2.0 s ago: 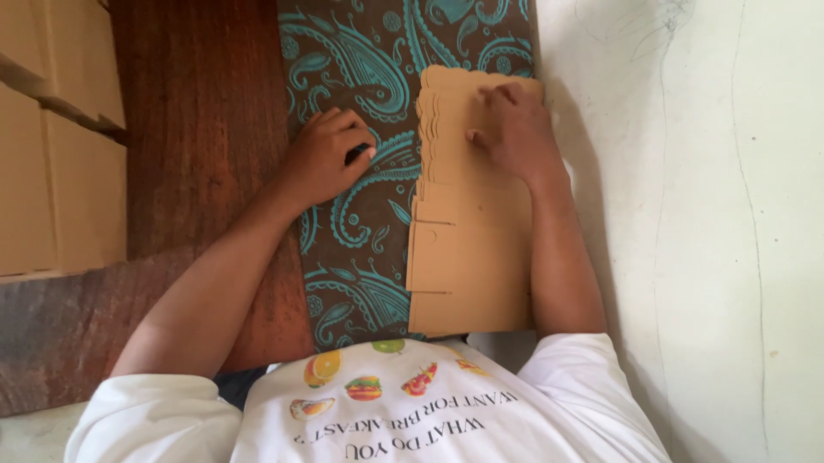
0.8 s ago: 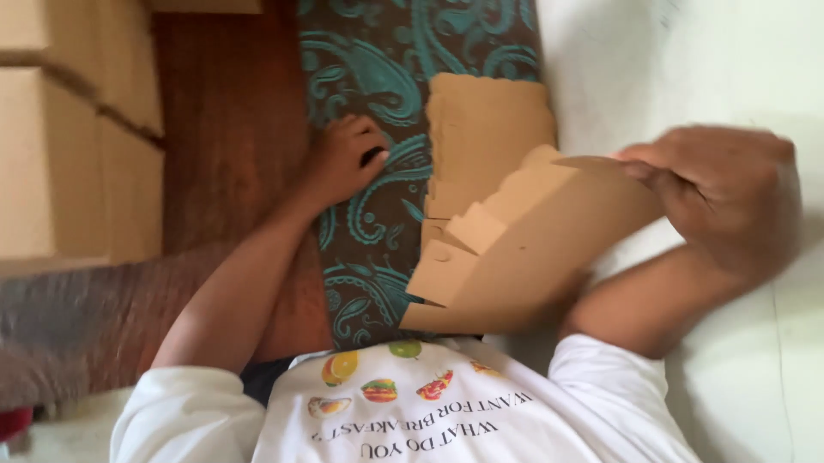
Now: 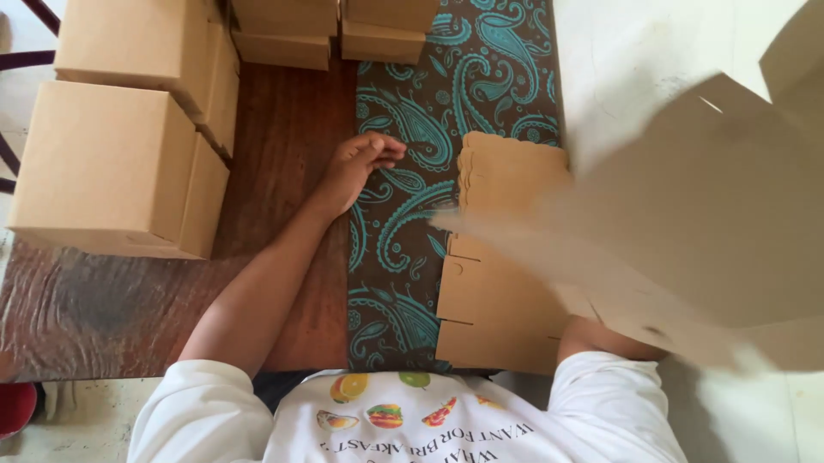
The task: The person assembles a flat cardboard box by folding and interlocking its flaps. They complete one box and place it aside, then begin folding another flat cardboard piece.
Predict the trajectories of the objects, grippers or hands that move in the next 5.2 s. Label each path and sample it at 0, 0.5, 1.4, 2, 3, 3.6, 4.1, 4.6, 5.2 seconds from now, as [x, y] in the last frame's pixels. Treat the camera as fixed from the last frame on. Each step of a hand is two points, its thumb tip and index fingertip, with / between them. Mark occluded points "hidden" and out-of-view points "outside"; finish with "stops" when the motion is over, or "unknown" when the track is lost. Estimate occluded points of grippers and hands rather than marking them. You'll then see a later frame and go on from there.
flat die-cut cardboard box blank with scalloped edge: [669, 244] [424, 282] [399, 206] stops
left hand: [380, 140]/[398, 144] [354, 144]/[400, 135] [353, 117]/[362, 113] [363, 134]/[362, 130] [363, 139]/[366, 127] [371, 139]/[374, 133] stops
right hand: [748, 117]/[750, 110] [473, 107]/[469, 100] [433, 116]/[418, 108] [423, 138]/[419, 139] [416, 143]/[413, 133] [407, 137]/[405, 126] stops

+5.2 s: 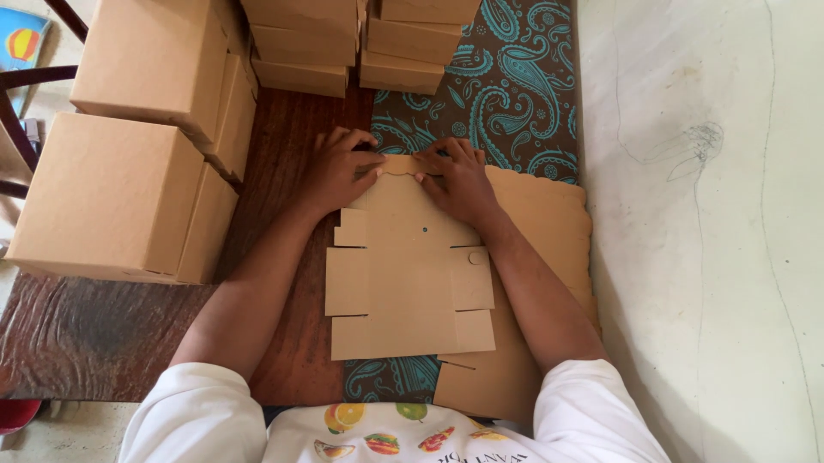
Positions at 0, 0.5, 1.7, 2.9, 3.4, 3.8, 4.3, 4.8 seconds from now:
left hand: [378, 170]/[383, 164] [378, 171]/[383, 164] [377, 171]/[382, 164] [376, 172]/[384, 157] [356, 141]/[355, 123] [355, 139]/[346, 128] [361, 152]/[350, 126] [356, 153]/[358, 135]
right hand: [420, 173]/[416, 156] [420, 175]/[418, 157] [419, 175]/[416, 156] [429, 172]/[421, 152] [450, 153]/[448, 128] [452, 150]/[458, 128] [463, 145]/[468, 126] [451, 151]/[461, 122]

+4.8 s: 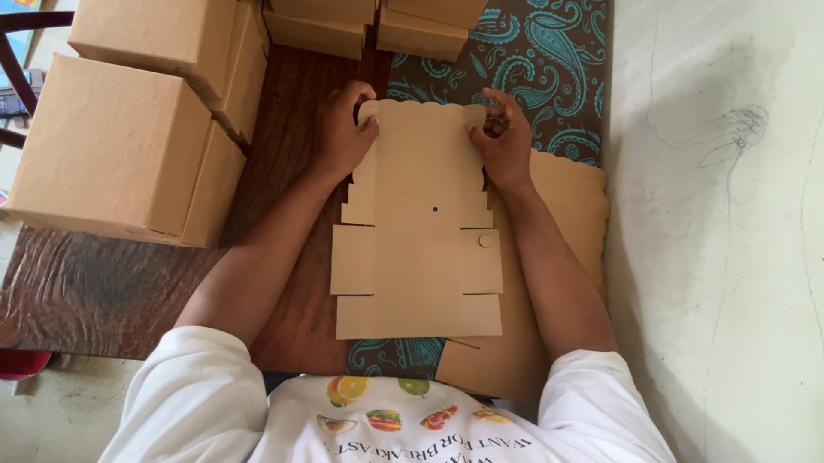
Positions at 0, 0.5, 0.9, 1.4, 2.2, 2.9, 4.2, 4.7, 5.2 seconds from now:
left hand: [371, 121]/[374, 101] [380, 110]/[364, 99] [388, 116]/[380, 118] [386, 122]/[390, 111] [387, 130]/[401, 120] [390, 128]/[403, 118] [393, 129]/[399, 120] [389, 132]/[383, 121] [395, 135]/[388, 100]
right hand: [470, 124]/[483, 94] [473, 125]/[485, 93] [474, 128]/[483, 96] [470, 129]/[480, 96] [466, 134]/[460, 115] [466, 136]/[457, 120] [461, 145]/[460, 117] [457, 146]/[471, 118] [449, 133]/[458, 124]

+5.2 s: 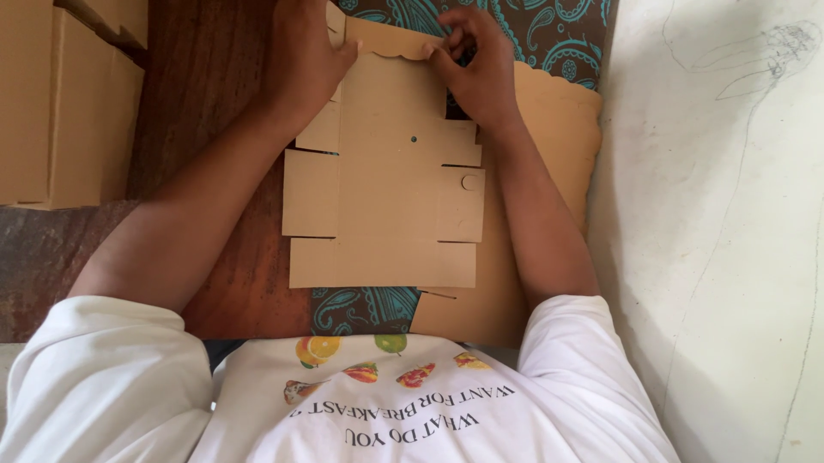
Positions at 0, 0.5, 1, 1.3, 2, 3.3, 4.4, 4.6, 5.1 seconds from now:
left hand: [358, 41]/outside [364, 25]/[379, 14] [345, 14]/[355, 12] [361, 28]/[374, 21] [363, 57]/[392, 46] [341, 51]/[371, 49] [348, 26]/[346, 7] [331, 24]/[334, 0] [363, 92]/[372, 73]
right hand: [431, 43]/[444, 29] [443, 41]/[436, 36] [436, 51]/[401, 48] [443, 51]/[414, 48] [447, 64]/[409, 47] [477, 81]/[441, 42] [477, 45]/[471, 27] [486, 36]/[503, 11] [451, 96]/[440, 79]

